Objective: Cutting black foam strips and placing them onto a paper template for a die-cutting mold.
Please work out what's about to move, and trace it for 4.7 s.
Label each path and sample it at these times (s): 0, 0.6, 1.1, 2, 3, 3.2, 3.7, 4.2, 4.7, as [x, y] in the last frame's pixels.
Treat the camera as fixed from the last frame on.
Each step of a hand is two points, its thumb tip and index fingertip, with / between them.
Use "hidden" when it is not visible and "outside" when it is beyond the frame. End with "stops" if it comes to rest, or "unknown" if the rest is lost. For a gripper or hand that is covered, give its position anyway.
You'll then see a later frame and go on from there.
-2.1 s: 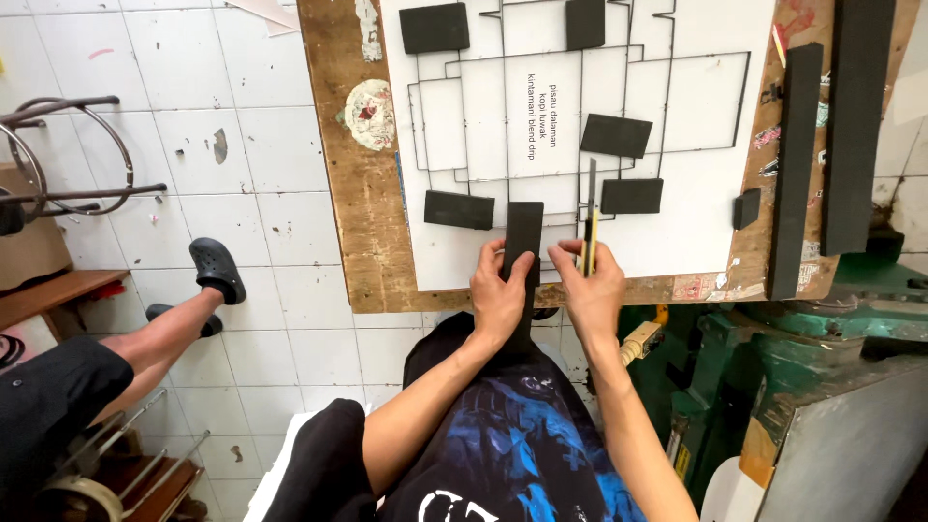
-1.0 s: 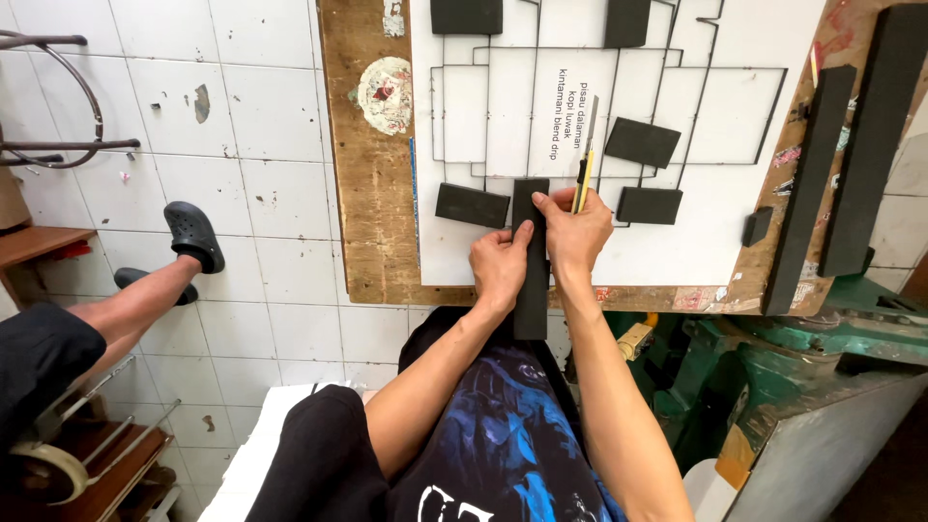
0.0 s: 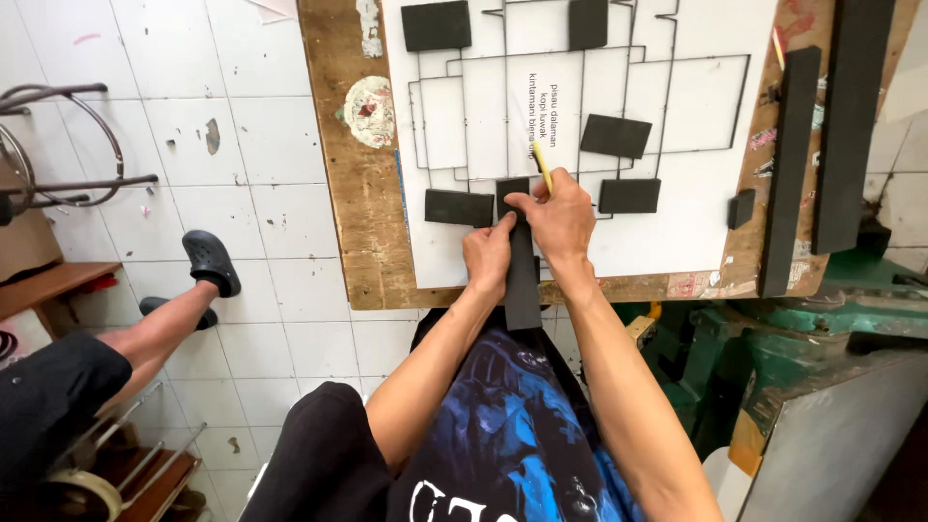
yellow utility knife: [539, 157] [618, 300] [783, 455] outside outside outside outside outside [685, 362]
black foam strip: [518, 254] [508, 249] [762, 398] [765, 520] [761, 510] [761, 511] [758, 495] [721, 463] [484, 379]
short black foam block: hidden hidden hidden hidden hidden hidden hidden outside [630, 335]
left hand: [512, 217]/[513, 240] [509, 220]/[504, 240] [753, 418]/[728, 387] outside outside outside outside [721, 482]/[764, 518] [540, 401]/[560, 374]
right hand: [511, 197]/[544, 197] [585, 313]/[594, 312] [756, 472]/[747, 448] outside outside outside outside outside [610, 341]/[648, 368]

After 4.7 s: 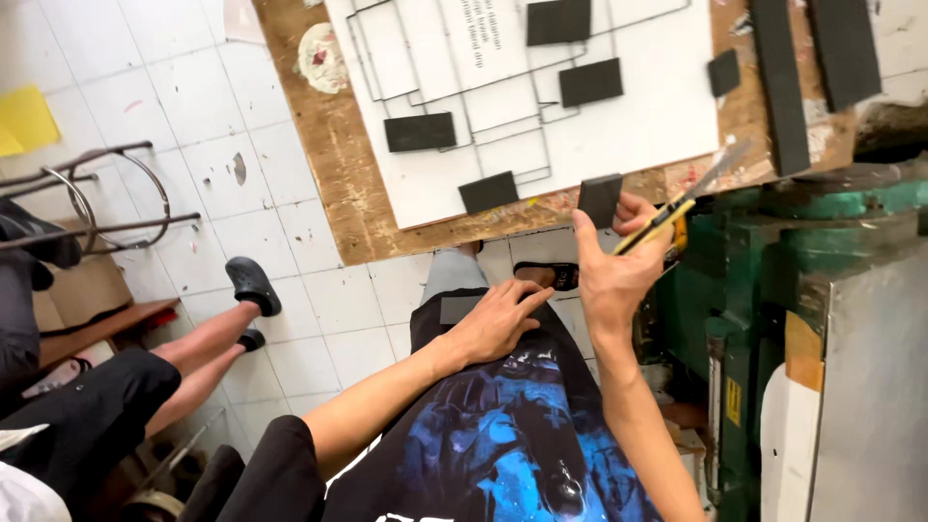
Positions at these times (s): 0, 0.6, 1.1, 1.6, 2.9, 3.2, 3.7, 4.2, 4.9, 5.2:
yellow utility knife: [667, 215] [500, 76] [581, 26] [469, 95] [571, 70] [536, 66] [594, 34] [566, 38] [495, 27] outside
black foam strip: [476, 307] [414, 279] [401, 275] [432, 236] [424, 219] [427, 205] [429, 209] [426, 209] [391, 166] [358, 148]
short black foam block: [600, 200] [456, 98] [538, 49] [457, 102] [534, 87] [516, 80] [540, 61] [524, 68] [452, 62] [444, 23]
left hand: [540, 324]/[556, 291] [473, 289]/[482, 259] [458, 280]/[467, 245] [434, 240]/[450, 209] [434, 224]/[432, 208] [430, 212]/[434, 197] [431, 215]/[436, 201] [429, 213]/[435, 202] [404, 154]/[398, 152] [376, 133]/[370, 134]
right hand: [581, 214]/[626, 231] [446, 112]/[478, 107] [538, 71]/[553, 48] [480, 108]/[467, 98] [533, 110]/[547, 96] [539, 93]/[516, 53] [537, 67]/[574, 54] [523, 89]/[548, 73] [448, 82]/[476, 68] [440, 44]/[469, 28]

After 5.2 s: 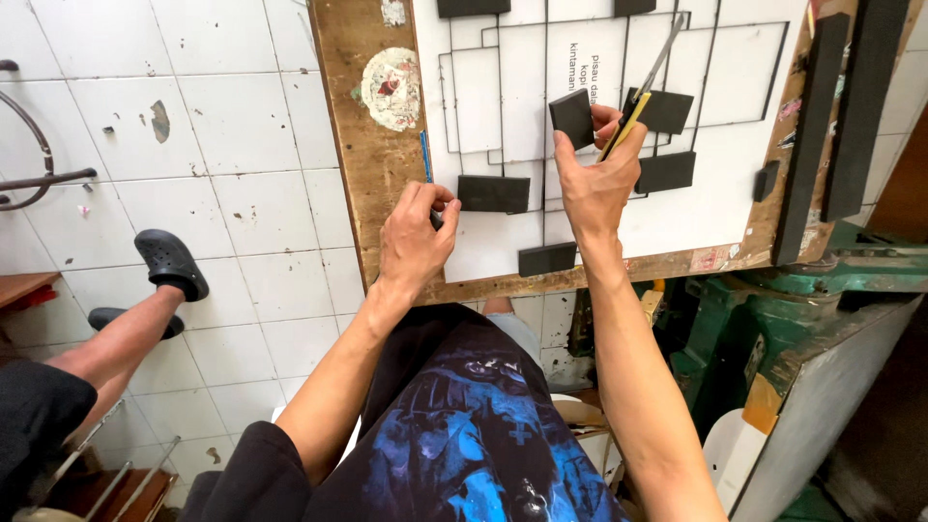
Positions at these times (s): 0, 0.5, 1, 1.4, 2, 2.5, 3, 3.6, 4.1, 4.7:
yellow utility knife: [635, 107] outside outside outside [878, 93] outside outside outside [865, 146] [600, 323]
black foam strip: [436, 219] [416, 216] [407, 213] [407, 229] [527, 271] [489, 278] [479, 271] [483, 270] [505, 279] [570, 308]
short black foam block: [571, 119] [600, 6] outside outside [785, 91] outside outside stops
left hand: [460, 206]/[451, 205] [433, 204]/[427, 200] [431, 204]/[407, 181] [431, 210]/[424, 210] [548, 263]/[546, 256] [511, 267]/[508, 259] [501, 260]/[498, 251] [504, 261]/[501, 252] [528, 275]/[524, 256] [610, 307]/[581, 249]
right hand: [559, 135]/[603, 136] [590, 13]/[634, 16] outside [749, 15]/[810, 5] [769, 103]/[820, 113] outside outside outside [778, 130]/[805, 148] [543, 342]/[575, 341]

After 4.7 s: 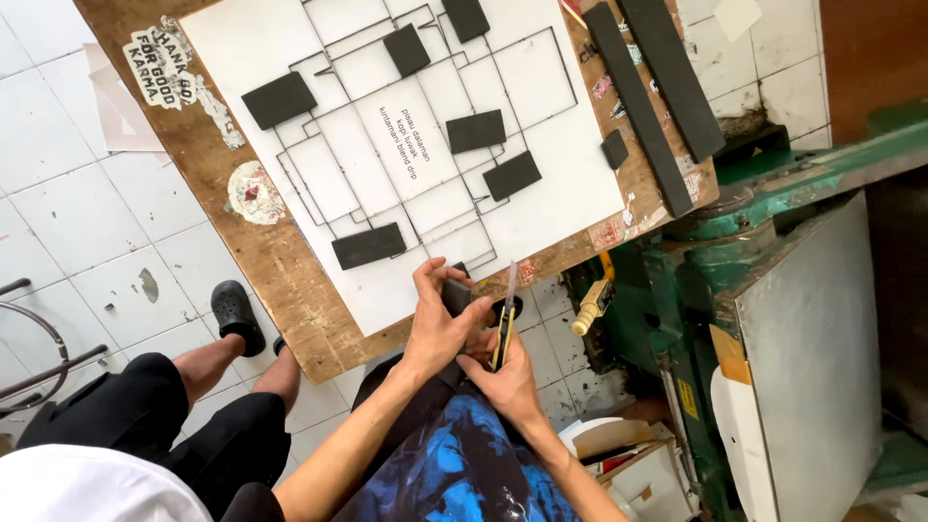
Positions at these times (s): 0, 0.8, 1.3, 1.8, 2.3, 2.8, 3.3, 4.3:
yellow utility knife: [506, 322] [557, 142] [526, 94] [505, 99] [498, 98] [510, 93] [490, 137] [470, 177]
black foam strip: [455, 316] [400, 303] [368, 303] [355, 312] [358, 306] [353, 310] stops
rectangular black foam block: [476, 130] [476, 130] [476, 130] [474, 129] [476, 128] [476, 127] [443, 174] [368, 209]
left hand: [486, 302]/[446, 261] [423, 298]/[381, 259] [399, 280]/[358, 264] [386, 295]/[347, 284] [394, 290]/[357, 271] [390, 285]/[346, 271] [409, 250]/[374, 226] [372, 236]/[358, 212]
right hand: [458, 357]/[489, 347] [520, 182]/[546, 184] [508, 145]/[527, 136] [502, 149]/[505, 115] [503, 145]/[506, 116] [500, 150]/[504, 110] [466, 190]/[492, 166] [440, 222]/[467, 204]

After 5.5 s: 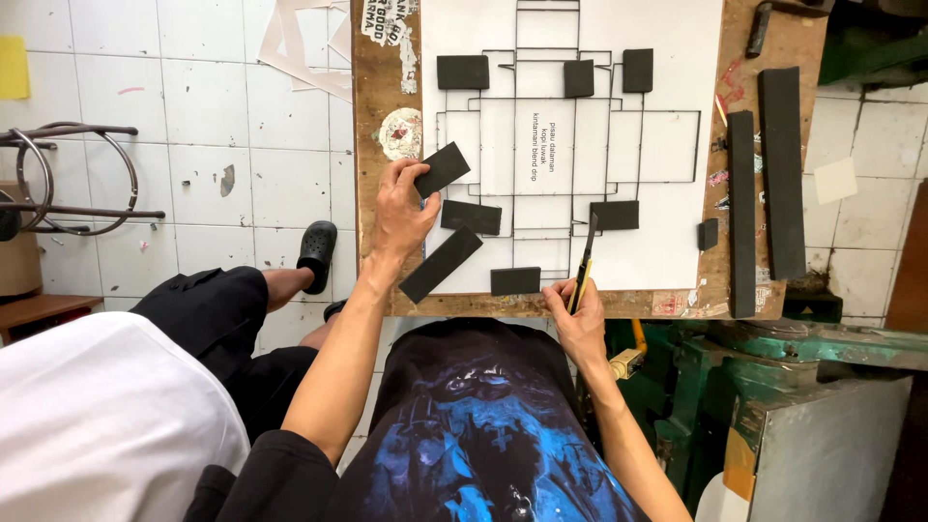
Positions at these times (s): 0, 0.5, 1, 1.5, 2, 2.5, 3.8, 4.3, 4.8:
yellow utility knife: [583, 273] [578, 268] [576, 265] [547, 283] [555, 276] [567, 267] [630, 294] [629, 284] [625, 284]
rectangular black foam block: [439, 170] [461, 137] [481, 121] [473, 169] [472, 174] [464, 179] [619, 273] stops
left hand: [434, 193]/[426, 167] [455, 163]/[447, 136] [478, 152]/[462, 115] [468, 196]/[457, 160] [469, 203]/[456, 167] [465, 206]/[449, 171] [609, 286]/[618, 276] [615, 286]/[620, 277] [609, 280]/[619, 276]
right hand: [546, 287]/[563, 293] [555, 286]/[563, 281] [572, 285]/[564, 277] [552, 305]/[538, 306] [558, 301]/[548, 288] [559, 284]/[548, 291] [625, 315]/[635, 290] [620, 316]/[630, 288] [618, 319]/[627, 286]

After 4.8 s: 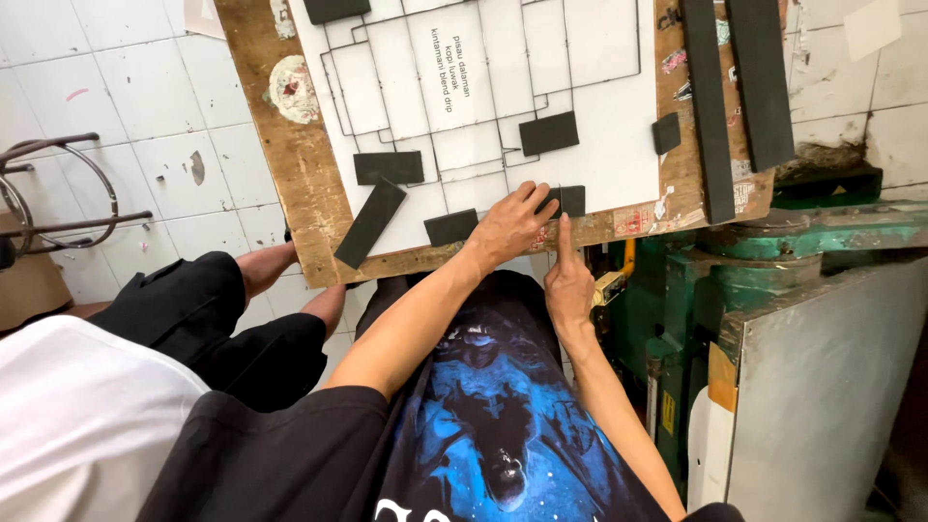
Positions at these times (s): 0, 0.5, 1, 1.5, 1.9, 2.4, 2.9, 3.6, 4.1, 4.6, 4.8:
yellow utility knife: [561, 212] [559, 212] [558, 218] [602, 233] [571, 201] [564, 183] [632, 58] outside outside outside outside
rectangular black foam block: [555, 202] [555, 202] [555, 203] [550, 204] [542, 204] [532, 202] [535, 201] [531, 198] [528, 197] stops
small black foam piece: hidden hidden hidden hidden [564, 203] [564, 203] [582, 99] outside outside outside outside
left hand: [542, 211]/[554, 205] [540, 210]/[550, 205] [547, 212]/[551, 203] [542, 217]/[552, 201] [535, 215]/[543, 194] [532, 209]/[542, 195] [518, 210]/[539, 192] [521, 209]/[537, 190] [521, 206]/[532, 187] [518, 199]/[528, 187] [517, 199]/[528, 187]
right hand: [561, 251]/[562, 215] [558, 253]/[559, 218] [556, 259]/[558, 226] [567, 243]/[594, 231] [559, 219]/[561, 190] [573, 216]/[580, 203] [586, 124]/[613, 94] outside outside unknown

